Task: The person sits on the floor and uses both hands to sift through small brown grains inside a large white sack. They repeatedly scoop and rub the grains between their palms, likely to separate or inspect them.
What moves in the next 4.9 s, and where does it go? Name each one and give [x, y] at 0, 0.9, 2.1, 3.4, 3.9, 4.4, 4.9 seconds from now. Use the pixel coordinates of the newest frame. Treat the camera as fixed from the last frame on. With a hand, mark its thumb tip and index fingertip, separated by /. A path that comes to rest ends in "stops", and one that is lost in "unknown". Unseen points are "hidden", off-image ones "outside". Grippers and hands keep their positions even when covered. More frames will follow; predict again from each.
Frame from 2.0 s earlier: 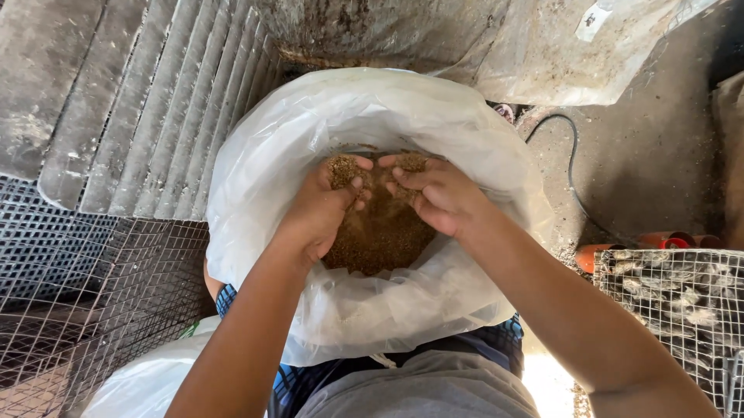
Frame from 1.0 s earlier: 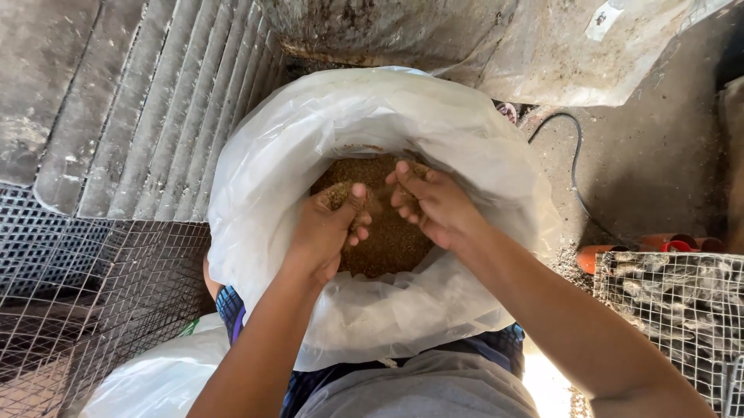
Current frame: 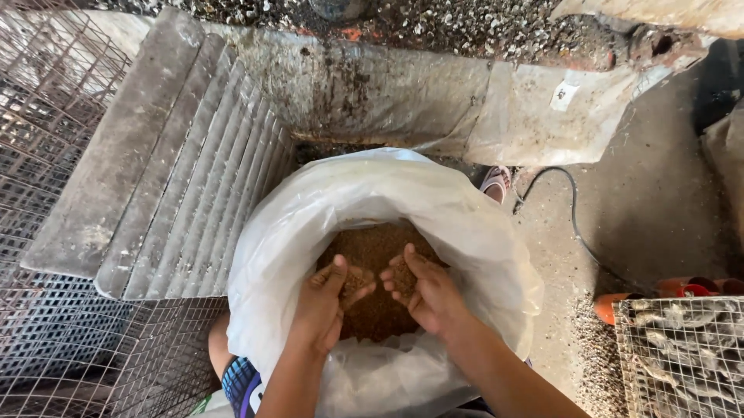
left hand: [342, 255]/[361, 274] [343, 257]/[361, 250] [349, 253]/[361, 257] [360, 261]/[356, 273] [358, 255]/[353, 266] [342, 270]/[350, 265] [330, 285]/[339, 270]
right hand: [407, 246]/[394, 263] [395, 270]/[389, 256] [412, 253]/[396, 256] [399, 266]/[391, 254] [415, 254]/[398, 262] [400, 255]/[384, 241] [340, 249]/[333, 246]

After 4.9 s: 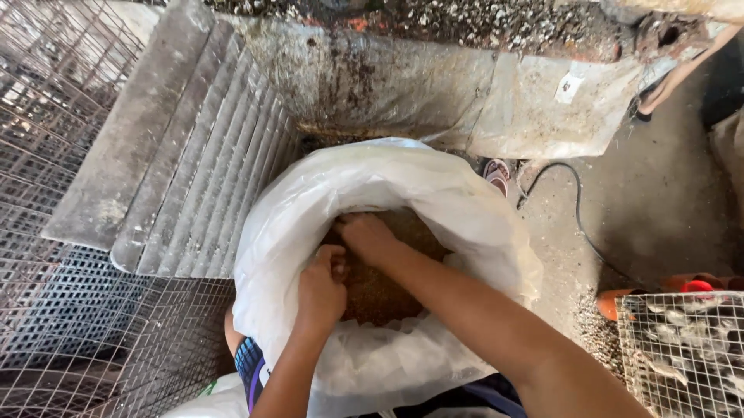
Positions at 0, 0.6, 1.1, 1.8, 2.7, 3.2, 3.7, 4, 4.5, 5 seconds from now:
small brown grains: [379, 269] [381, 266] [381, 268] [380, 266] [367, 259] [362, 269] [368, 262] [367, 270] [364, 259] [369, 260]
left hand: [333, 269]/[341, 255] [350, 252]/[352, 228] [352, 220]/[368, 215] [351, 230]/[354, 239] [302, 317]/[307, 308] [306, 323]/[310, 331] [308, 326]/[311, 339] [327, 295]/[332, 295] [347, 216]/[351, 225] [343, 236]/[365, 250]
right hand: [342, 235]/[336, 232] [383, 236]/[373, 223] [375, 226]/[363, 224] [377, 222]/[382, 239] [330, 326]/[318, 309] [358, 283]/[355, 284] [366, 302]/[348, 298] [384, 254]/[358, 254] [368, 227]/[368, 225] [394, 210]/[381, 242]

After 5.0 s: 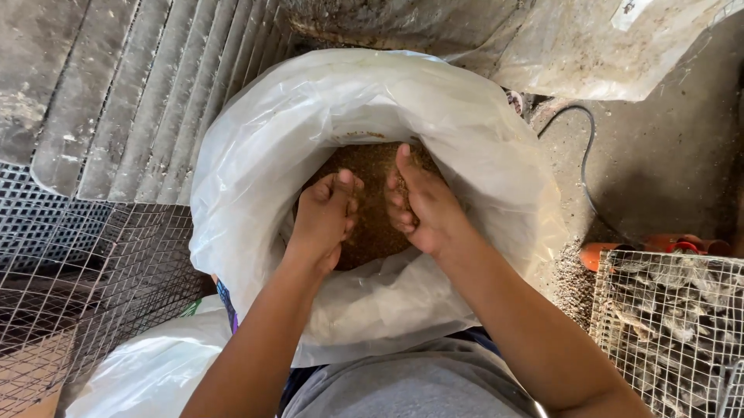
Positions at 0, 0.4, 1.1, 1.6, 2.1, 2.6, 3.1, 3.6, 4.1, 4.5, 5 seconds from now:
small brown grains: [372, 203] [371, 204] [383, 197] [379, 199] [386, 200] [391, 203] [384, 193] [389, 200] stops
left hand: [343, 172]/[367, 190] [330, 185]/[346, 172] [338, 208]/[349, 192] [338, 208]/[349, 195] [357, 209]/[364, 196] [373, 182]/[389, 179] [342, 106]/[356, 98] [358, 151]/[378, 160] [370, 181]/[380, 165] [375, 172]/[371, 181] [354, 165]/[363, 179]
right hand: [407, 146]/[387, 183] [395, 176]/[387, 160] [420, 186]/[411, 171] [408, 196]/[392, 195] [432, 186]/[417, 181] [434, 187]/[421, 180] [464, 98]/[452, 99] [434, 167]/[422, 150] [441, 166]/[421, 159] [437, 175]/[425, 159] [436, 182]/[427, 164]

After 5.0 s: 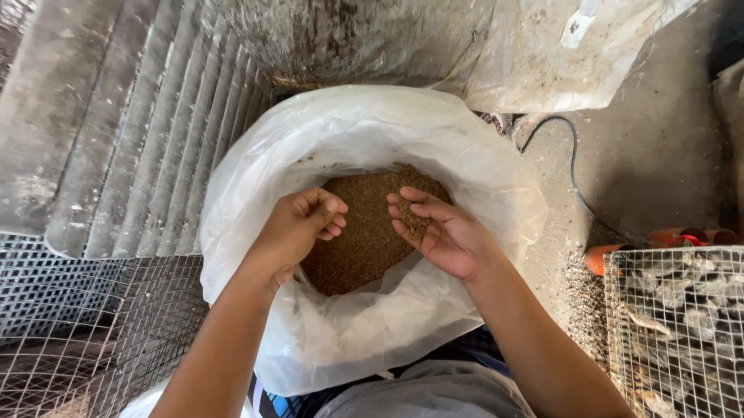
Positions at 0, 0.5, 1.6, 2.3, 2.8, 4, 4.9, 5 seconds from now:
left hand: [335, 200]/[344, 211] [360, 201]/[381, 186] [355, 222]/[359, 200] [341, 223]/[348, 210] [304, 243]/[294, 205] [314, 199]/[333, 201] [336, 208]/[349, 203] [339, 208]/[352, 201]
right hand: [413, 206]/[403, 190] [408, 204]/[396, 188] [438, 199]/[434, 187] [407, 204]/[394, 194] [312, 216]/[305, 210] [339, 190]/[324, 198] [344, 198]/[339, 198] [343, 189]/[339, 196]

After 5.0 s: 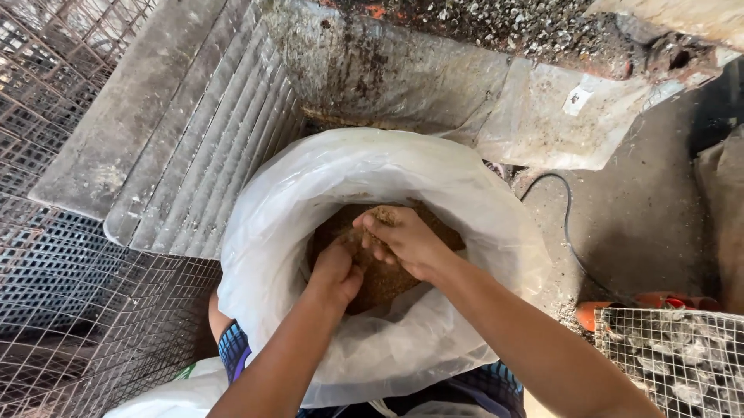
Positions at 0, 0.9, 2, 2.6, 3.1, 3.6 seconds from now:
left hand: [353, 234]/[364, 229] [351, 229]/[359, 236] [344, 229]/[358, 227] [344, 240]/[356, 240] [363, 293]/[380, 243] [381, 242]/[379, 225]
right hand: [365, 215]/[357, 222] [384, 306]/[376, 257] [374, 211]/[367, 228] [369, 232]/[355, 225] [404, 273]/[398, 232] [403, 230]/[400, 222]

